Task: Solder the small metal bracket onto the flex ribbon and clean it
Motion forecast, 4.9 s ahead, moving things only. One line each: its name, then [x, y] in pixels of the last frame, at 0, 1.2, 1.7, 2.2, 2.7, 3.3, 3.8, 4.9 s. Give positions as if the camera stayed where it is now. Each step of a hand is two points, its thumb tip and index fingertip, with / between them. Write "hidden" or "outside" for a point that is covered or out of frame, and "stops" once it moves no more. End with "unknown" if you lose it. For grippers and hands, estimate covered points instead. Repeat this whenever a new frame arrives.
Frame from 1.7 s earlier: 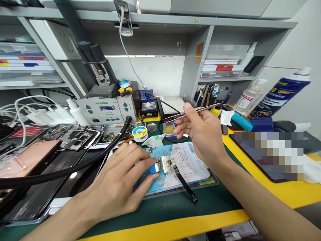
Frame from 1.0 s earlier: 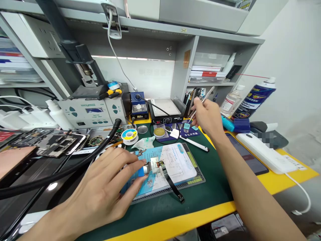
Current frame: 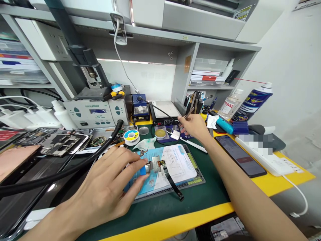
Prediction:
metal tweezers: [191, 109] [187, 112] [187, 112] [188, 111] [188, 112] [187, 112] [185, 111] [188, 116]

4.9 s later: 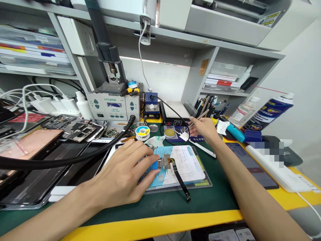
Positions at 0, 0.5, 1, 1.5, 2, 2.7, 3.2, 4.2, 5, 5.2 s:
metal tweezers: [199, 118] [192, 123] [188, 125] hidden hidden hidden hidden hidden hidden hidden
right hand: [190, 118]/[190, 125] [191, 119]/[189, 122] [186, 121]/[184, 123] [192, 122]/[193, 124] [197, 114]/[197, 120] [197, 114]/[196, 120] [196, 114]/[195, 120] [194, 115]/[193, 122] [192, 116]/[192, 123] [191, 116]/[192, 124]

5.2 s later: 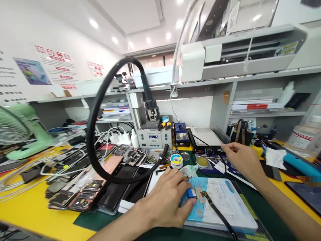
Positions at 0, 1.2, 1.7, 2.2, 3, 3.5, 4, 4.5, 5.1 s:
small round pale green spool: hidden hidden hidden hidden [203, 170] [196, 177] [194, 169] [193, 166] [193, 163]
left hand: [195, 203]/[193, 189] [126, 103]/[123, 100] unknown
right hand: [221, 145]/[224, 152] [222, 145]/[222, 153] [222, 144]/[222, 152] [223, 144]/[224, 152] [221, 152]/[213, 156] [205, 168]/[206, 176] [202, 166]/[205, 174] [200, 170]/[203, 176] [201, 173]/[201, 176]

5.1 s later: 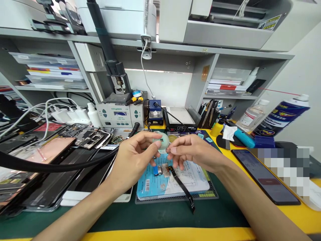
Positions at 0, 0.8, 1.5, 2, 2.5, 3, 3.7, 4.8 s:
small round pale green spool: [161, 141] [161, 143] [159, 143] [157, 143] [142, 130] [130, 120] [133, 122] [145, 135]
black soldering iron: [157, 105] [157, 105] [157, 105] [157, 105] [157, 105] [161, 106] [187, 99] [200, 138]
left hand: [164, 143]/[162, 139] [165, 143]/[160, 134] [164, 144]/[164, 146] [162, 144]/[160, 147] [145, 130]/[144, 132] [130, 117]/[133, 118] [131, 122]/[136, 116] [148, 132]/[149, 129]
right hand: [170, 152]/[169, 154] [171, 153]/[172, 157] [167, 148]/[171, 155] [165, 148]/[170, 153] [164, 140]/[166, 148] [146, 112]/[148, 110] [184, 93]/[184, 93] [212, 127]/[211, 132]

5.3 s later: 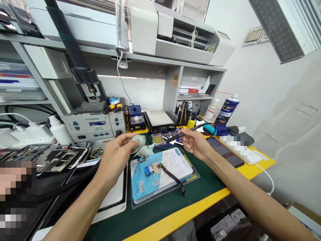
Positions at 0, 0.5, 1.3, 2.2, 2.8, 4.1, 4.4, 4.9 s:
small round pale green spool: [139, 141] [141, 144] [149, 149] [153, 156] [147, 141] [151, 144] stops
black soldering iron: [179, 136] [177, 139] [181, 143] [177, 149] [184, 133] [178, 141] [178, 141] [176, 143]
left hand: [141, 138]/[140, 136] [144, 140]/[142, 138] [153, 146]/[151, 143] [158, 154]/[157, 149] [150, 141]/[144, 136] [154, 143]/[147, 140] stops
right hand: [184, 129]/[182, 132] [184, 135]/[181, 133] [181, 133]/[182, 139] [173, 141]/[181, 148] [183, 130]/[178, 130] [164, 143]/[163, 136] [162, 144]/[162, 137] [161, 149]/[160, 141]

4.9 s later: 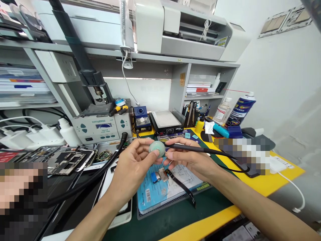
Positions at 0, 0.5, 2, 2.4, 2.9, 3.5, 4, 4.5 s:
small round pale green spool: [157, 149] [158, 150] [145, 141] [160, 157] [151, 149] [149, 149] [147, 149] [147, 153]
black soldering iron: [185, 147] [183, 148] [187, 140] [197, 130] [188, 150] stops
left hand: [161, 148]/[154, 144] [163, 150]/[157, 146] [149, 140]/[144, 134] [163, 154]/[159, 151] [155, 148]/[151, 144] [153, 146]/[148, 143] [152, 146]/[147, 144] [154, 148]/[147, 148]
right hand: [169, 155]/[167, 145] [169, 155]/[168, 146] [178, 141]/[174, 137] [197, 124]/[193, 129] [186, 142]/[186, 148] stops

